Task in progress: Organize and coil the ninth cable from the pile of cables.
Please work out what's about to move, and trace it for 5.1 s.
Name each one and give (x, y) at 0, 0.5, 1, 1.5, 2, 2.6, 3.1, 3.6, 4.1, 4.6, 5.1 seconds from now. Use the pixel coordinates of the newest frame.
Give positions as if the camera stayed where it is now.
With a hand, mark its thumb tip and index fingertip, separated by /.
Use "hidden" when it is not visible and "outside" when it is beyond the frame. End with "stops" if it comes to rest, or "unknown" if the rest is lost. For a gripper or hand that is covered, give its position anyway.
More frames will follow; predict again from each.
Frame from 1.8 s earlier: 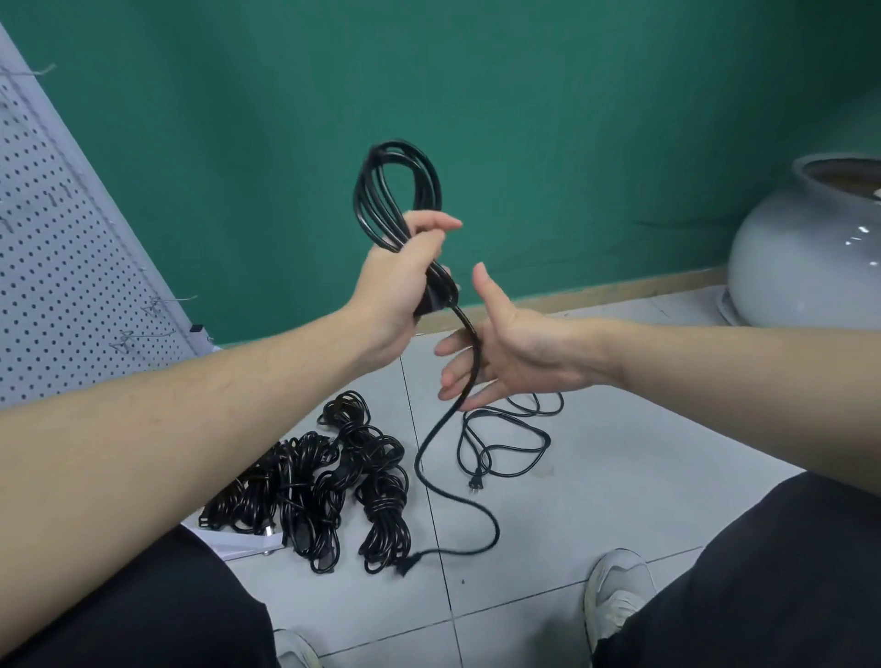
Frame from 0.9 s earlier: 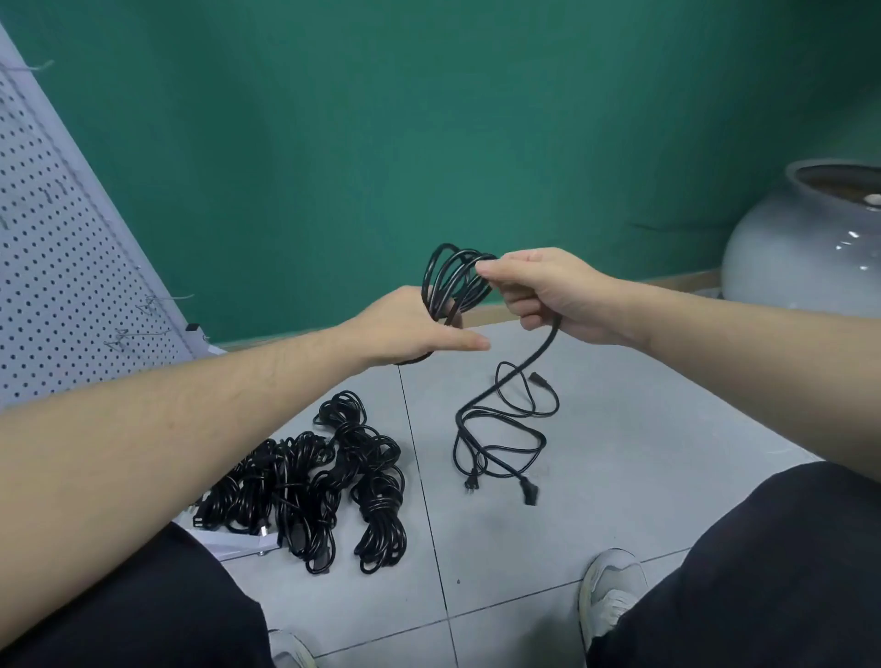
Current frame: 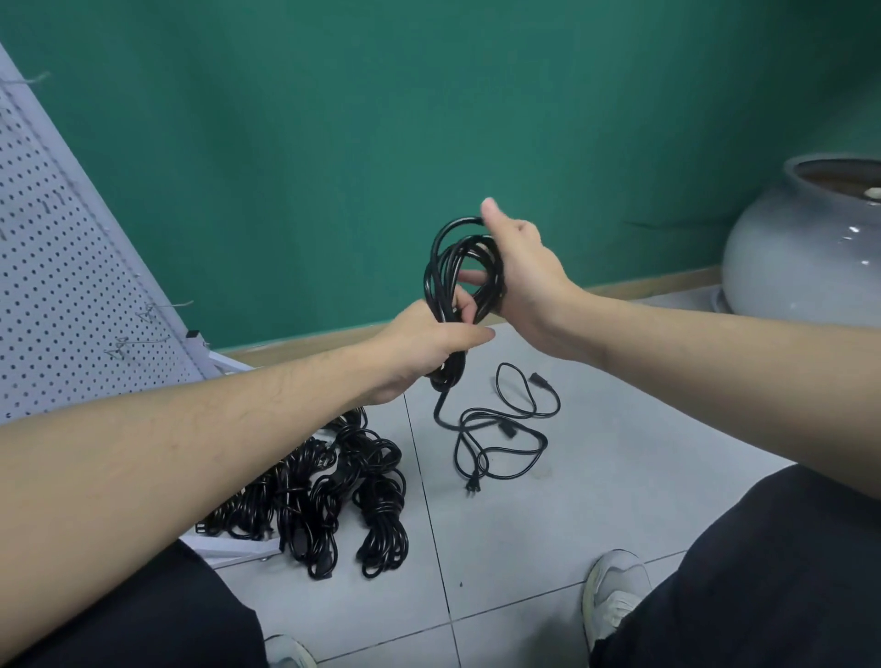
thick black power cable: (454, 289) (405, 259) (417, 310) (418, 321) (433, 367) (500, 406) (482, 322) (427, 287) (476, 353) (490, 309) (432, 275)
left hand: (495, 334)/(466, 330) (430, 296)/(426, 270) (421, 346)/(434, 352) (439, 343)/(443, 356) (451, 290)/(450, 369) (495, 428)/(479, 433) (496, 339)/(481, 273) (419, 272)/(391, 304) (458, 321)/(432, 357) (477, 304)/(443, 306) (417, 268)/(401, 309)
right hand: (482, 203)/(480, 234) (423, 319)/(423, 339) (444, 353)/(434, 360) (455, 345)/(446, 348) (448, 328)/(477, 323) (474, 312)/(471, 307) (506, 343)/(499, 353) (452, 345)/(467, 349) (457, 312)/(477, 305) (506, 302)/(494, 318) (434, 328)/(447, 356)

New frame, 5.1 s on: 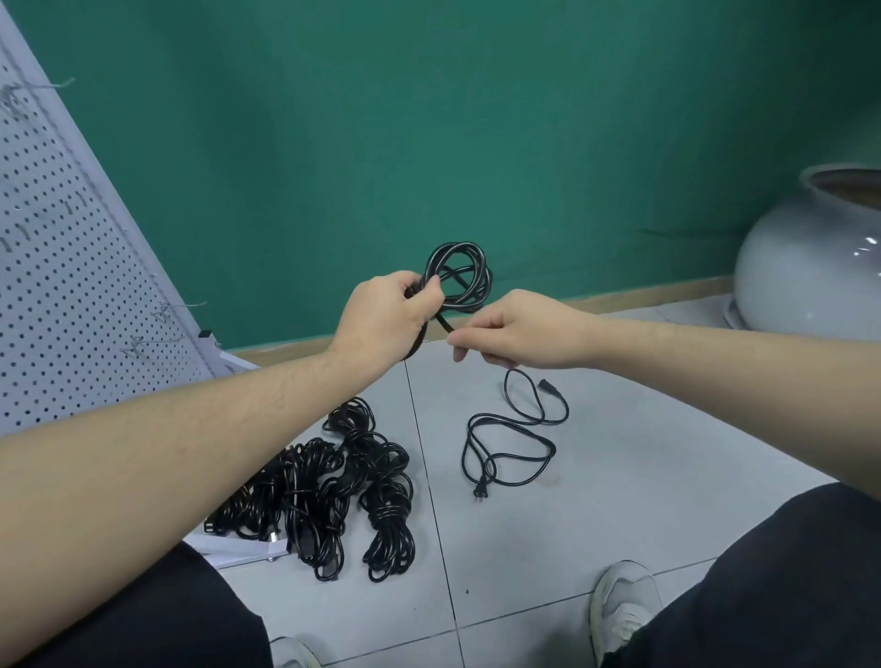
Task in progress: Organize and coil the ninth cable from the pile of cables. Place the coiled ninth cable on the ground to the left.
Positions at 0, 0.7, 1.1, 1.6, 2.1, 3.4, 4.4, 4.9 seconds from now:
thick black power cable: (449, 282) (441, 287) (447, 275) (472, 276) (464, 265) (393, 338) (350, 455) hidden
left hand: (433, 275)/(416, 316) (450, 300)/(431, 306) (443, 274)/(429, 292) (468, 273)/(454, 287) (501, 277)/(480, 266) (414, 319)/(416, 318) (350, 434)/(345, 427) (440, 433)/(437, 427)
right hand: (449, 335)/(462, 363) (462, 286)/(455, 274) (463, 262)/(482, 272) (478, 276)/(490, 290) (481, 246)/(491, 248) (410, 310)/(413, 299) (422, 437)/(416, 438) (489, 441)/(474, 445)

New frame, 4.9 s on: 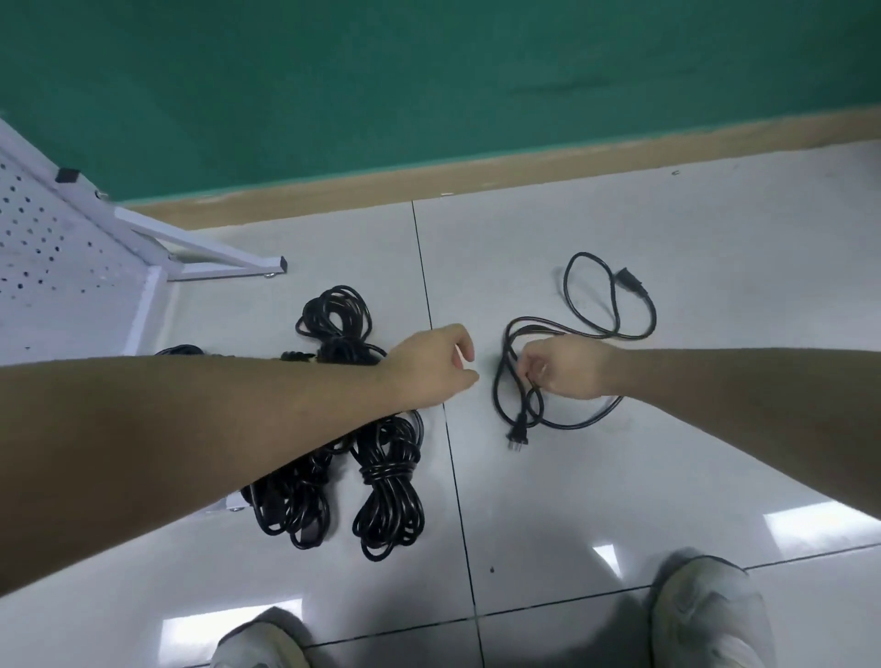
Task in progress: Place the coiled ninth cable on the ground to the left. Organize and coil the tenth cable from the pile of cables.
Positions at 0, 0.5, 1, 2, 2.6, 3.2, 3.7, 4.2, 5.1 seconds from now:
thin black two-prong power cable: (571, 337) (567, 335) (562, 344) (535, 295) (557, 289) (618, 348) (662, 242) (606, 218) (575, 182)
left hand: (473, 371)/(468, 360) (533, 427)/(528, 420) (557, 251)/(554, 283) (612, 339)/(626, 380) (453, 207)/(472, 228) (665, 302)/(474, 196) (869, 337)/(716, 433) outside/(704, 132) (435, 226)/(415, 275)
right hand: (545, 378)/(522, 382) (547, 420)/(546, 409) (550, 289)/(564, 283) (663, 68)/(624, 147) (851, 180)/(763, 265) outside outside outside outside

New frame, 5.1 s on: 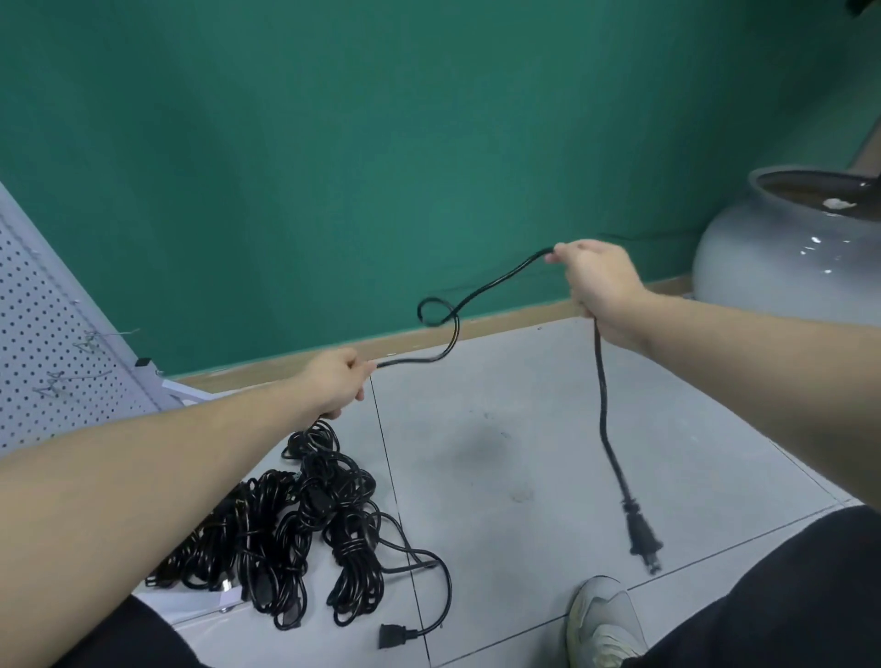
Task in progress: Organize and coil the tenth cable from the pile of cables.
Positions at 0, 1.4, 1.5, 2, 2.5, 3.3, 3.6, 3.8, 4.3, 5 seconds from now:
thin black two-prong power cable: (438, 337) (424, 433) (428, 423) (435, 396) (450, 376) (454, 306) (445, 304) (447, 303) (445, 322) (391, 312)
left hand: (367, 358)/(360, 379) (493, 319)/(468, 341) (505, 344)/(463, 338) (422, 241)/(443, 216) (477, 311)/(446, 316) (401, 328)/(429, 326) (414, 299)/(442, 284) (415, 298)/(437, 284) (435, 336)/(450, 335) (385, 261)/(402, 236)
right hand: (564, 250)/(546, 261) (446, 249)/(488, 268) (454, 227)/(485, 255) (441, 394)/(441, 406) (476, 333)/(455, 336) (516, 284)/(504, 289) (461, 333)/(460, 302) (442, 325)/(448, 330) (487, 270)/(473, 263) (395, 368)/(400, 367)

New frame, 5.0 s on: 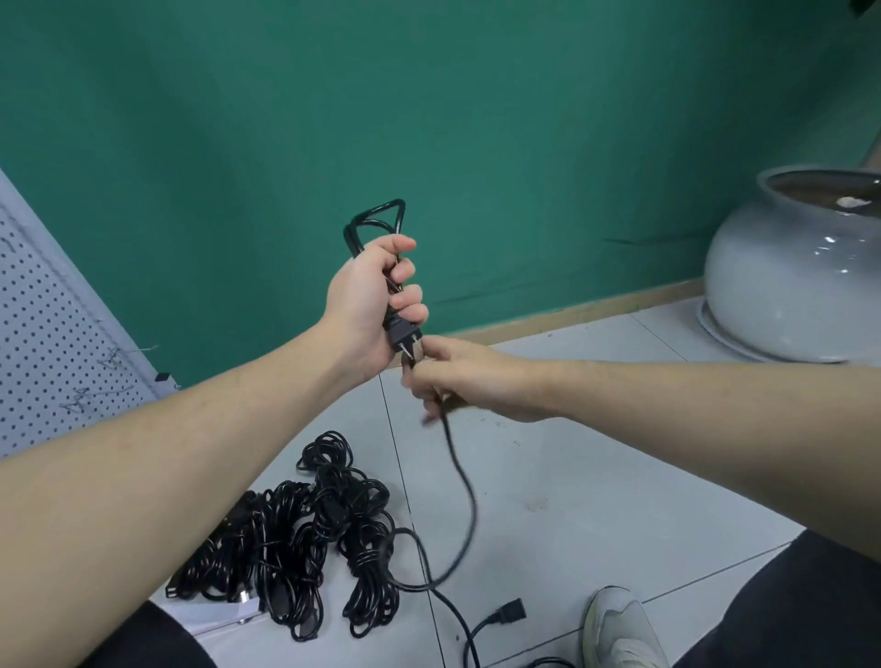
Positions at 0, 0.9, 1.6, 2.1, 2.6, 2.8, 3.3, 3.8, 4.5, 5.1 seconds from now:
thin black two-prong power cable: (399, 324) (430, 338) (442, 313) (454, 321) (401, 294) (381, 267) (442, 318) (448, 339) (402, 297) (380, 277)
left hand: (392, 274)/(408, 250) (430, 376)/(418, 368) (474, 323)/(439, 337) (506, 341)/(441, 342) (435, 235)/(420, 290) (431, 240)/(389, 277) (459, 368)/(431, 364) (478, 340)/(459, 372) (414, 270)/(415, 298) (373, 229)/(382, 283)
right hand: (404, 379)/(409, 377) (446, 323)/(486, 322) (450, 272)/(444, 299) (464, 226)/(477, 281) (414, 312)/(394, 377) (422, 431)/(456, 427) (455, 296)/(501, 302) (442, 266)/(483, 222) (453, 324)/(479, 354) (478, 441)/(471, 412)

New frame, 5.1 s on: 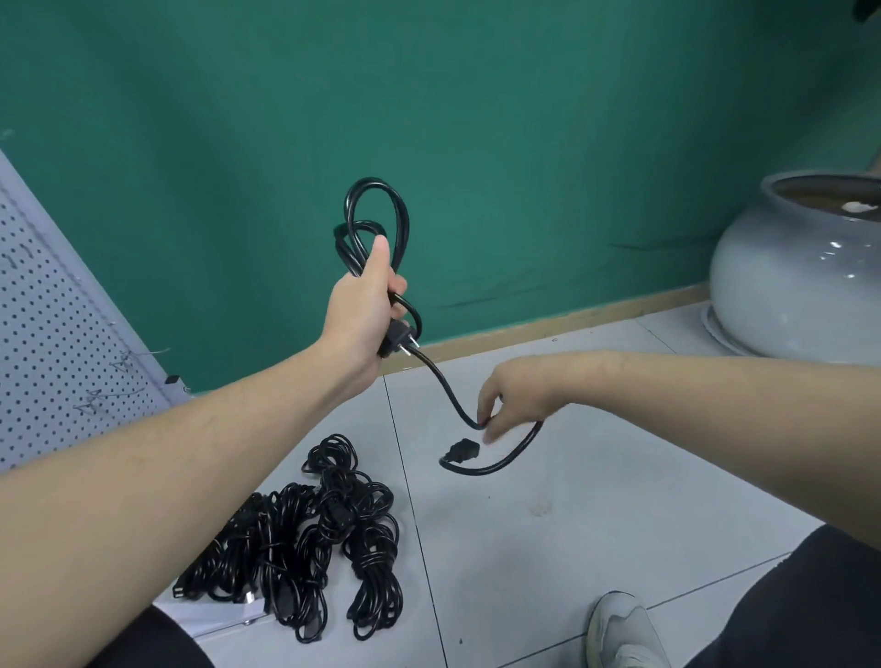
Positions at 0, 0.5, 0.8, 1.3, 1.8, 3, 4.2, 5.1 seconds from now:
thin black two-prong power cable: (385, 282) (411, 319) (436, 345) (501, 364) (408, 295) (404, 334) (385, 298) (366, 300)
left hand: (379, 236)/(388, 287) (447, 359)/(386, 341) (424, 374)/(405, 375) (505, 401)/(497, 361) (416, 294)/(384, 317) (394, 316)/(359, 328) (392, 291)/(371, 312) (370, 307)/(356, 302)
right hand: (481, 443)/(475, 415) (455, 321)/(495, 325) (464, 283)/(457, 302) (473, 286)/(475, 295) (421, 372)/(448, 399) (426, 384)/(430, 384) (417, 331)/(408, 318) (377, 295)/(382, 330)

